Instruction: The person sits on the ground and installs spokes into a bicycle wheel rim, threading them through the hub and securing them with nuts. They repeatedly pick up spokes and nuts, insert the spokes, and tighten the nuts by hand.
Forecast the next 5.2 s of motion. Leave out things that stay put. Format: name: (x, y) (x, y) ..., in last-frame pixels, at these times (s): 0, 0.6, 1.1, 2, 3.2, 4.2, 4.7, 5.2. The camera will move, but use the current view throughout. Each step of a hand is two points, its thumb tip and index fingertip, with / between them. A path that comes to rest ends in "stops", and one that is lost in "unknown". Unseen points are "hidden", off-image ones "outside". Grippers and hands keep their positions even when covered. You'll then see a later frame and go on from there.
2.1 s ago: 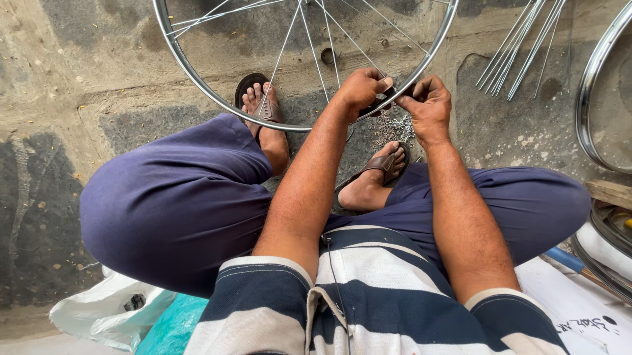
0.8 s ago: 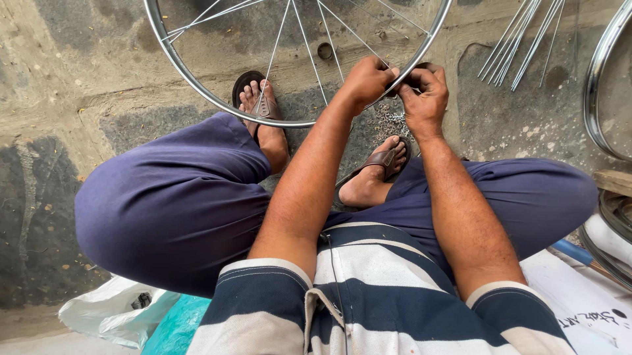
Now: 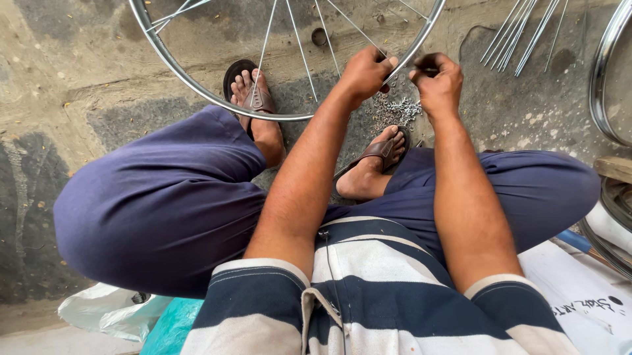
small silver spoke nut: hidden hidden hidden hidden (395, 92) (396, 76) hidden hidden
left hand: (399, 54)/(390, 68) (398, 64)/(388, 74) (398, 53)/(394, 60) (373, 54)/(370, 49) (384, 71)/(377, 64) (392, 77)/(393, 71) (377, 63)/(373, 55) (385, 62)/(384, 69)
right hand: (413, 74)/(417, 65) (389, 96)/(401, 93) (410, 90)/(411, 84) (399, 91)/(407, 89) (405, 90)/(401, 85) (400, 77)/(401, 73) (405, 85)/(408, 77) (396, 88)/(415, 84)

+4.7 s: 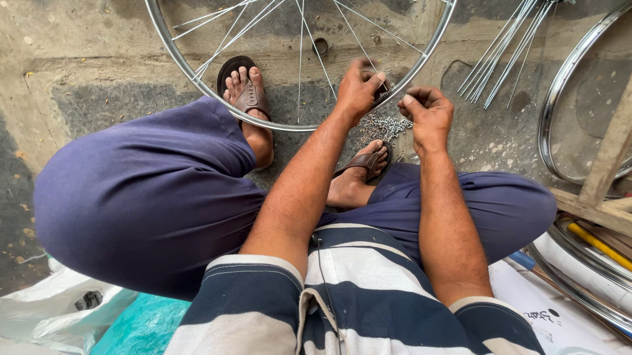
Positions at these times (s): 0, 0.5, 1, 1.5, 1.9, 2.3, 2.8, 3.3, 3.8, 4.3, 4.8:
spoked bicycle wheel: (301, 10) (304, 15) (303, 14) (304, 11) outside outside outside outside outside outside outside
left hand: (383, 73)/(378, 67) (389, 74)/(386, 81) (389, 74)/(385, 82) (391, 76)/(387, 83) (392, 87)/(388, 79) (396, 84)/(384, 69) (394, 84)/(379, 73) (389, 89)/(371, 82) (371, 97)/(370, 88) (394, 103)/(399, 98) (391, 100)/(394, 100)
right hand: (406, 97)/(410, 90) (399, 98)/(416, 97) (396, 97)/(408, 100) (397, 96)/(410, 97) (396, 97)/(399, 93) (395, 94)/(398, 90) (394, 99)/(397, 95) (389, 100)/(391, 94) (397, 113)/(400, 106) (405, 109)/(406, 102) (404, 110)/(405, 101)

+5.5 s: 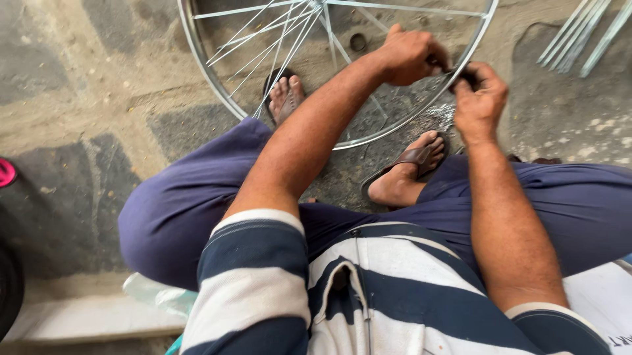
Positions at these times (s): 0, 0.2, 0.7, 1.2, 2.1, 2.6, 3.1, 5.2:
spoked bicycle wheel: (318, 6) outside outside outside outside outside outside hidden
left hand: (435, 73)/(443, 71) (431, 77)/(440, 76) (430, 73)/(437, 77) (428, 75)/(435, 79) (433, 76)/(429, 76) (431, 76)/(427, 77) (424, 65)/(425, 55) unknown
right hand: (457, 78)/(457, 68) (456, 82)/(454, 73) (449, 81)/(448, 73) (449, 85)/(446, 77) (438, 85)/(440, 75) (432, 85)/(437, 74) (424, 80)/(432, 62) unknown

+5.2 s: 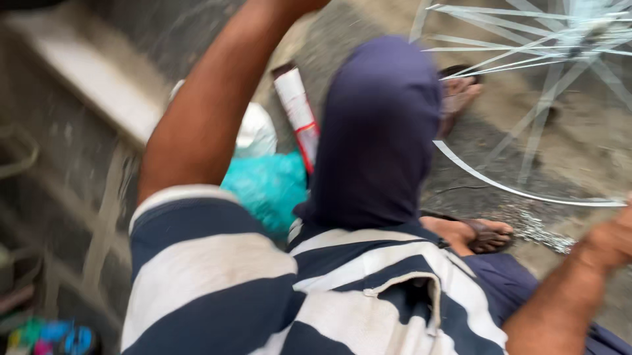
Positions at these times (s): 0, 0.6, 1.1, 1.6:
black mobile phone: hidden (277, 234) (285, 231) (302, 226)

